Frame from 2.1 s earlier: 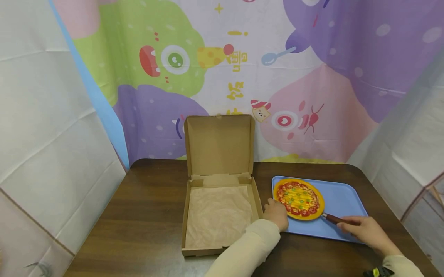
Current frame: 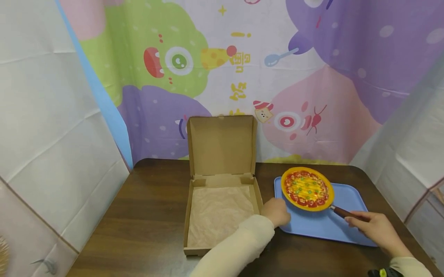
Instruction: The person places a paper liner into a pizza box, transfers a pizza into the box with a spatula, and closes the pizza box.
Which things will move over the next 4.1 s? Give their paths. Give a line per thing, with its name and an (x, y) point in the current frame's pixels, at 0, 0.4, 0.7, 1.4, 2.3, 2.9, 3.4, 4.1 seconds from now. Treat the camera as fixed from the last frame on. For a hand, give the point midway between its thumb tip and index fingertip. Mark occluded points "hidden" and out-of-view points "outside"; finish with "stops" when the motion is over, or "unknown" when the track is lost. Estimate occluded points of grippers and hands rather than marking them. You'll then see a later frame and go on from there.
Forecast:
round toy pizza: (307, 189) (306, 186) (301, 184) (285, 179) (260, 181) (249, 185) (241, 188) (233, 195)
metal spatula with wooden handle: (339, 211) (337, 209) (333, 205) (318, 200) (294, 199) (284, 200) (276, 201) (268, 206)
left hand: (279, 213) (280, 197) (273, 190) (228, 179) (184, 197) (188, 207) stops
right hand: (338, 212) (336, 210) (332, 206) (318, 200) (295, 199) (285, 199) (278, 201) (270, 206)

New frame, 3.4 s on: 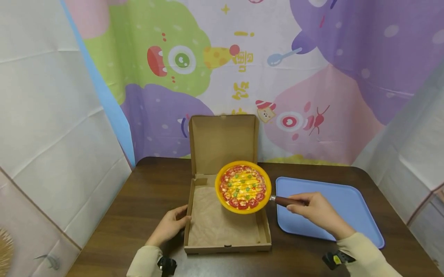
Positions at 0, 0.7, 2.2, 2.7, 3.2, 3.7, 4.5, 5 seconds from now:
round toy pizza: (243, 187) (235, 194) (222, 214) stops
metal spatula with wooden handle: (278, 200) (270, 205) (258, 218) stops
right hand: (280, 200) (272, 205) (259, 217) stops

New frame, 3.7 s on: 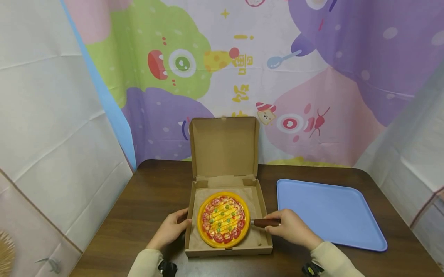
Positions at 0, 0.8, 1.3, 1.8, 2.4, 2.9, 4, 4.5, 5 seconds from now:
metal spatula with wooden handle: (258, 222) (258, 221) (258, 221) (258, 219) (258, 217) (259, 216) (258, 208) stops
right hand: (259, 221) (260, 220) (260, 219) (260, 218) (260, 217) (261, 215) (263, 209) stops

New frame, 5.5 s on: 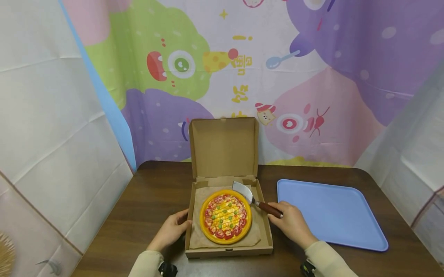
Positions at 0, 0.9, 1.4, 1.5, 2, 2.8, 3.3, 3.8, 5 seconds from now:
metal spatula with wooden handle: (258, 204) (260, 200) (262, 198) (264, 196) (277, 191) (308, 196) (324, 202) (333, 208) (332, 211)
right hand: (263, 206) (265, 202) (268, 201) (269, 200) (285, 196) (315, 201) (332, 208) (341, 213) (344, 211)

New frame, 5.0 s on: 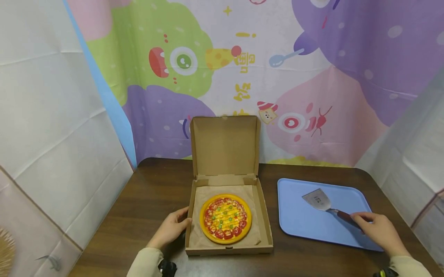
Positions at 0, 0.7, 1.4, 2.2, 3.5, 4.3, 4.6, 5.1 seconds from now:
left hand: (191, 209) (191, 209) (192, 208) (181, 177) (188, 158) (194, 156) stops
right hand: (344, 211) (351, 208) (335, 185) (297, 159) (255, 150) (258, 152) stops

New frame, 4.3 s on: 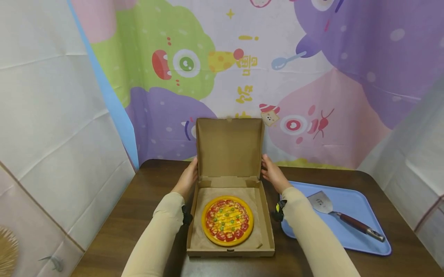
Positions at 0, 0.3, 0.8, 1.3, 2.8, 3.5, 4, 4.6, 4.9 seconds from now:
cardboard pizza box: (229, 177) (229, 177) (229, 177) (230, 178) (230, 184) (230, 185) (230, 193) (230, 201) (230, 206)
left hand: (196, 158) (196, 158) (195, 158) (194, 156) (190, 167) (191, 176) (192, 182) (191, 189) (192, 195)
right hand: (260, 154) (261, 154) (262, 154) (264, 152) (266, 163) (267, 175) (267, 182) (267, 192) (266, 198)

